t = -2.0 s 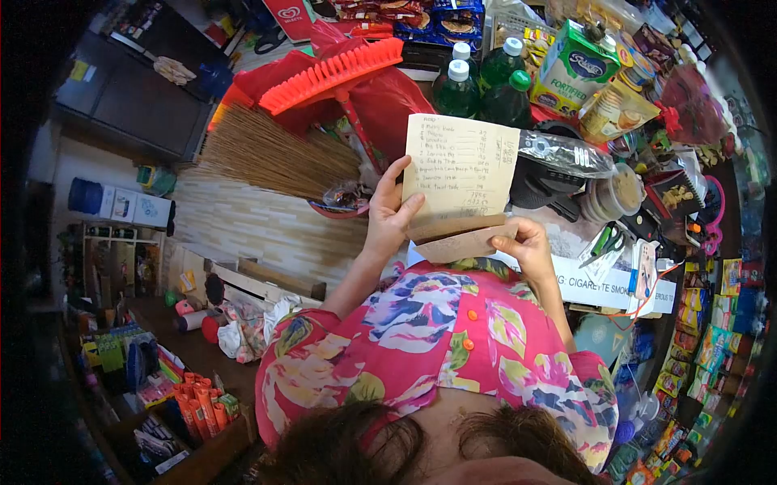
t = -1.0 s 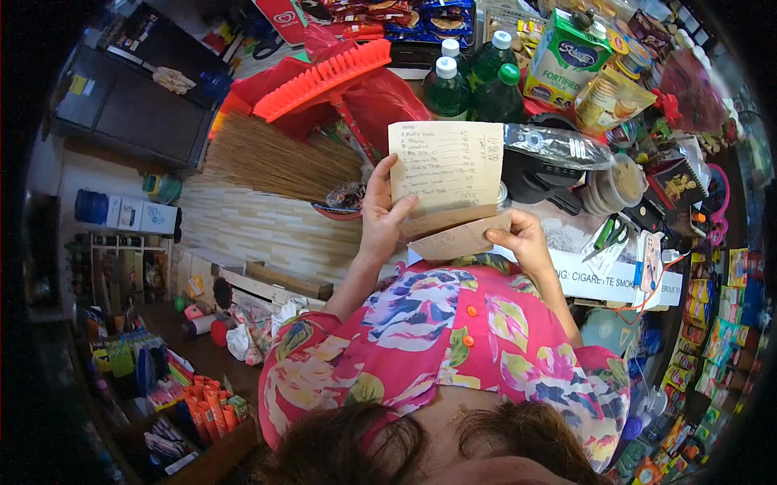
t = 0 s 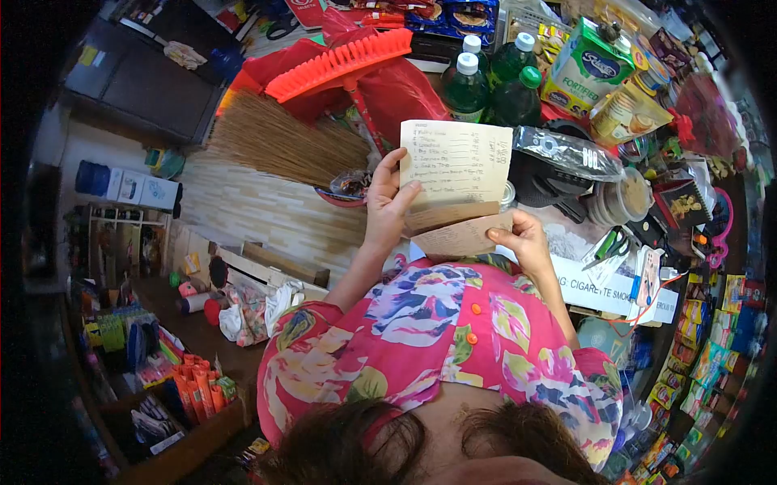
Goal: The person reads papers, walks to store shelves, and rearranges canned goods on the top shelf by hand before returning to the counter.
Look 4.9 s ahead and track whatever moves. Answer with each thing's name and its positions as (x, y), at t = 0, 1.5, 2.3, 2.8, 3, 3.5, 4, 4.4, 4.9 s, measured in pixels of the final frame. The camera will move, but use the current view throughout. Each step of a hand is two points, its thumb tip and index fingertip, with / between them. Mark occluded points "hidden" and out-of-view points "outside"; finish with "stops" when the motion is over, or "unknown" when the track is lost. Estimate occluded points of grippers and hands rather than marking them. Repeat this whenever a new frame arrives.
stack of handwritten papers: (458, 188) (458, 189) (457, 191) (461, 191) (460, 193) (461, 197) (463, 202) (466, 208) (467, 208)
left hand: (417, 184)/(404, 149) (412, 188)/(408, 153) (409, 184)/(404, 153) (431, 199)/(405, 153) (430, 198)/(404, 155) (431, 203)/(407, 157) (434, 208)/(410, 163) (437, 212)/(415, 167) (439, 213)/(416, 167)
right hand: (490, 234)/(489, 224) (492, 227)/(488, 215) (497, 221)/(493, 210) (501, 216)/(497, 208) (499, 218)/(495, 209) (498, 221)/(495, 210) (498, 225)/(494, 216) (498, 231)/(495, 223) (498, 234)/(496, 222)

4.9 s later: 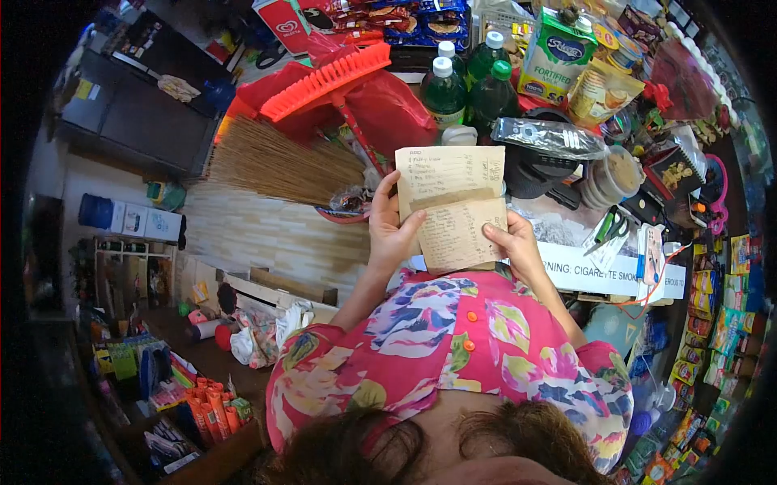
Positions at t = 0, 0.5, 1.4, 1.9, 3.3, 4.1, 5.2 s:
stack of handwritten papers: (452, 206) (454, 198) (452, 199) (455, 202) (451, 200) (444, 224) (462, 248)
left hand: (424, 214)/(397, 172) (424, 203)/(396, 160) (423, 204)/(396, 163) (425, 206)/(399, 166) (407, 197)/(388, 164) (414, 228)/(391, 195) (447, 262)/(421, 219)
right hand: (486, 228)/(483, 217) (487, 220)/(484, 210) (488, 214)/(483, 209) (490, 218)/(485, 212) (491, 211)/(490, 198) (479, 229)/(474, 209) (502, 252)/(500, 231)

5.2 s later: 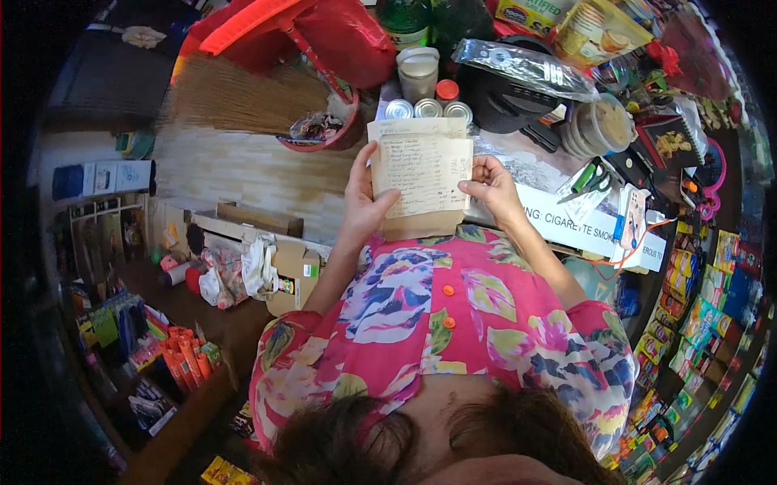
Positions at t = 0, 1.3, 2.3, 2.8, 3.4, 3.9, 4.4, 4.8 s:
stack of handwritten papers: (420, 177) (452, 163) (481, 180) (488, 174) (473, 154) stops
left hand: (398, 191)/(372, 142) (427, 173)/(430, 164) (454, 195)/(448, 162) (458, 202)/(459, 171) (310, 220)/(307, 205) (291, 208)/(289, 198) (278, 187)/(279, 179) (283, 137)/(280, 127)
right hand: (464, 185)/(464, 162) (467, 175)/(466, 169) (498, 196)/(507, 171) (504, 191)/(517, 167) (414, 150)/(414, 129) (304, 154)/(301, 145) (319, 124)/(308, 115) (320, 122)/(315, 116)

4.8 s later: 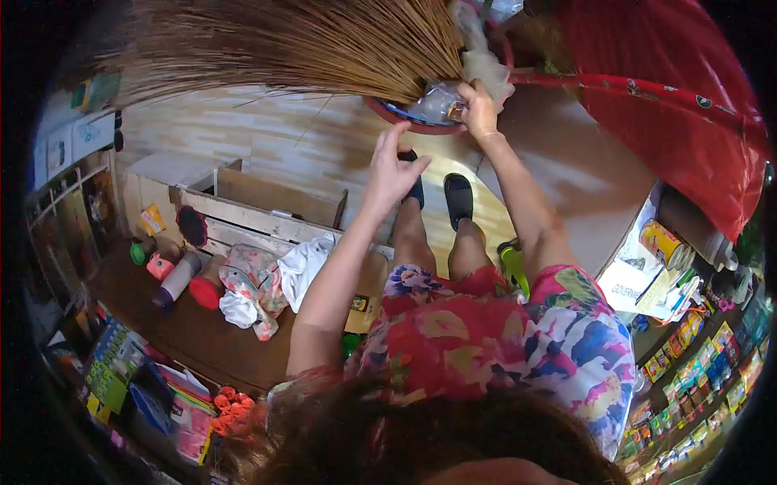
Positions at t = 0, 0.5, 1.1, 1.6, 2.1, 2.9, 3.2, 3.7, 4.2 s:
crumpled clear plastic wrappers: (439, 103) (402, 118) (338, 146) (253, 239) (96, 280) hidden hidden hidden hidden
left hand: (424, 158)/(408, 124) (388, 131)/(399, 118) (321, 167)/(328, 162) (256, 287)/(240, 239) (106, 337)/(84, 322) unknown
right hand: (463, 103)/(457, 92) (413, 153)/(417, 149) (387, 182)/(372, 155) (277, 292)/(253, 205) (94, 325)/(70, 275) unknown

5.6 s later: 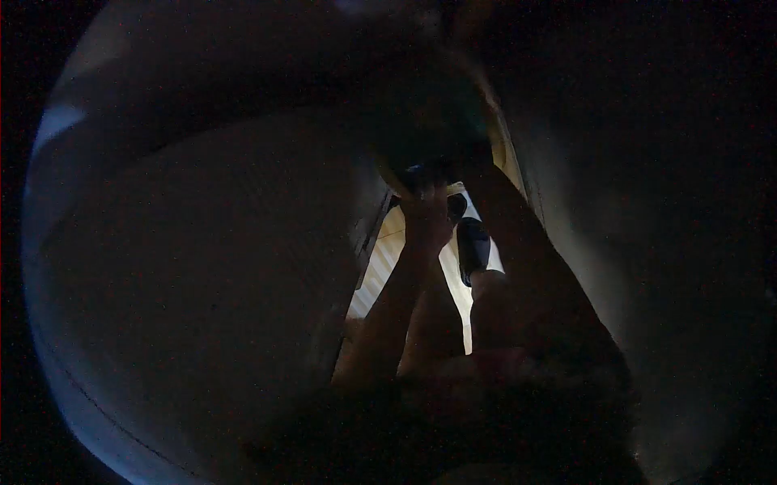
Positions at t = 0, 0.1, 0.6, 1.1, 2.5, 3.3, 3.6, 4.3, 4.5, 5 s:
green trash bin swing lid: (431, 121) (431, 114) (479, 202) (644, 323) stops
left hand: (449, 213)/(438, 177) (455, 210)/(443, 174) (425, 187)/(428, 160) (480, 270)/(498, 249) (600, 362)/(599, 365) (592, 399)/(592, 396) (591, 396)/(588, 397) (578, 424)/(577, 422) (585, 420)/(584, 417) (613, 403)/(611, 401)
right hand: (426, 124)/(424, 102) (433, 134)/(430, 112) (473, 194)/(469, 167) (516, 313)/(523, 293) (547, 430)/(554, 427) (552, 436)/(556, 433) (555, 440)/(559, 437) (552, 449)/(556, 446) (558, 445)/(565, 441) (586, 435)/(591, 431)

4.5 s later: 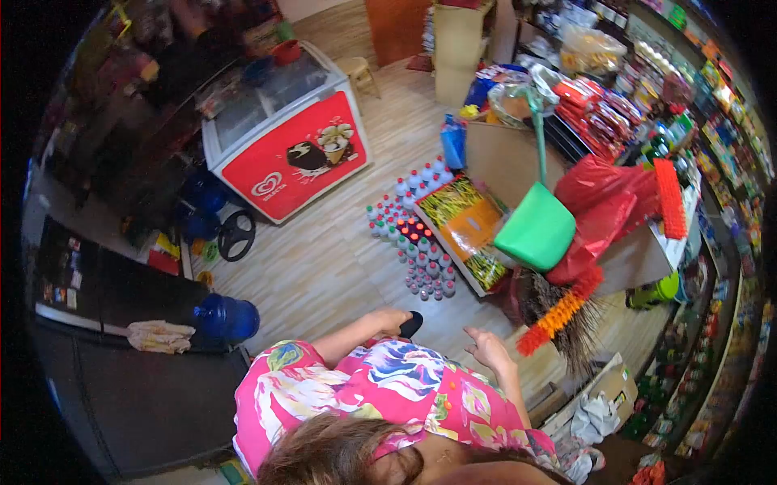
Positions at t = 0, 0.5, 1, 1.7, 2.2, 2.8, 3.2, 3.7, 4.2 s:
left hand: (397, 332)/(408, 322) (358, 291)/(371, 279) (335, 285)/(345, 278) (447, 318)/(460, 304) (533, 384)/(553, 376) (460, 355)/(485, 349) (386, 333)/(399, 323) (530, 302)/(545, 297) (598, 289)/(604, 285)
right hand: (468, 350)/(468, 329) (427, 306)/(427, 285) (391, 292)/(390, 272) (505, 363)/(508, 343) (525, 406)/(530, 396) (509, 409)/(519, 403) (506, 398)/(513, 385) (583, 365)/(593, 354) (643, 332)/(641, 334)

